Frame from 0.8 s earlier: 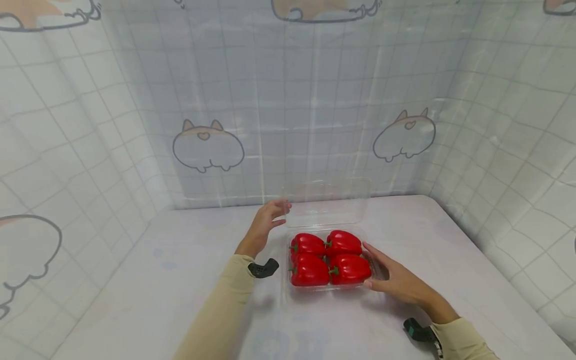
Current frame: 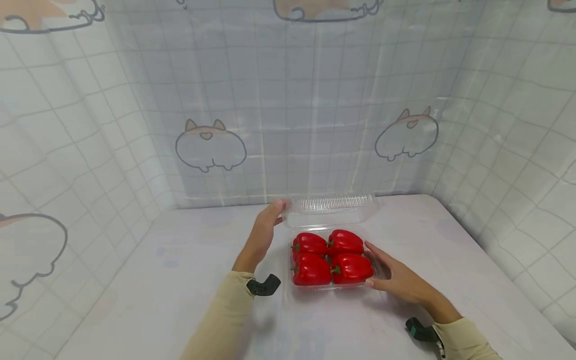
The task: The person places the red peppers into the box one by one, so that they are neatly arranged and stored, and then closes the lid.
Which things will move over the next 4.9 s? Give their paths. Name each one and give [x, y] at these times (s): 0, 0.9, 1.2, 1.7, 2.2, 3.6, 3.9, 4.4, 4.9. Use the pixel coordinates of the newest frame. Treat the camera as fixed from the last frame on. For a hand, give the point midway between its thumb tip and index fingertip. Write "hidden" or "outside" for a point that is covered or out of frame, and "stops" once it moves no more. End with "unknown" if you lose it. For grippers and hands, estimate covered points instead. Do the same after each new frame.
clear plastic hinged box lid: [329, 208] [332, 232] [333, 245] [332, 252] stops
left hand: [279, 204] [286, 240] [287, 254] [287, 266] [284, 270] [282, 271] stops
right hand: [357, 264] [366, 259] [376, 250] [375, 254] [370, 263] stops

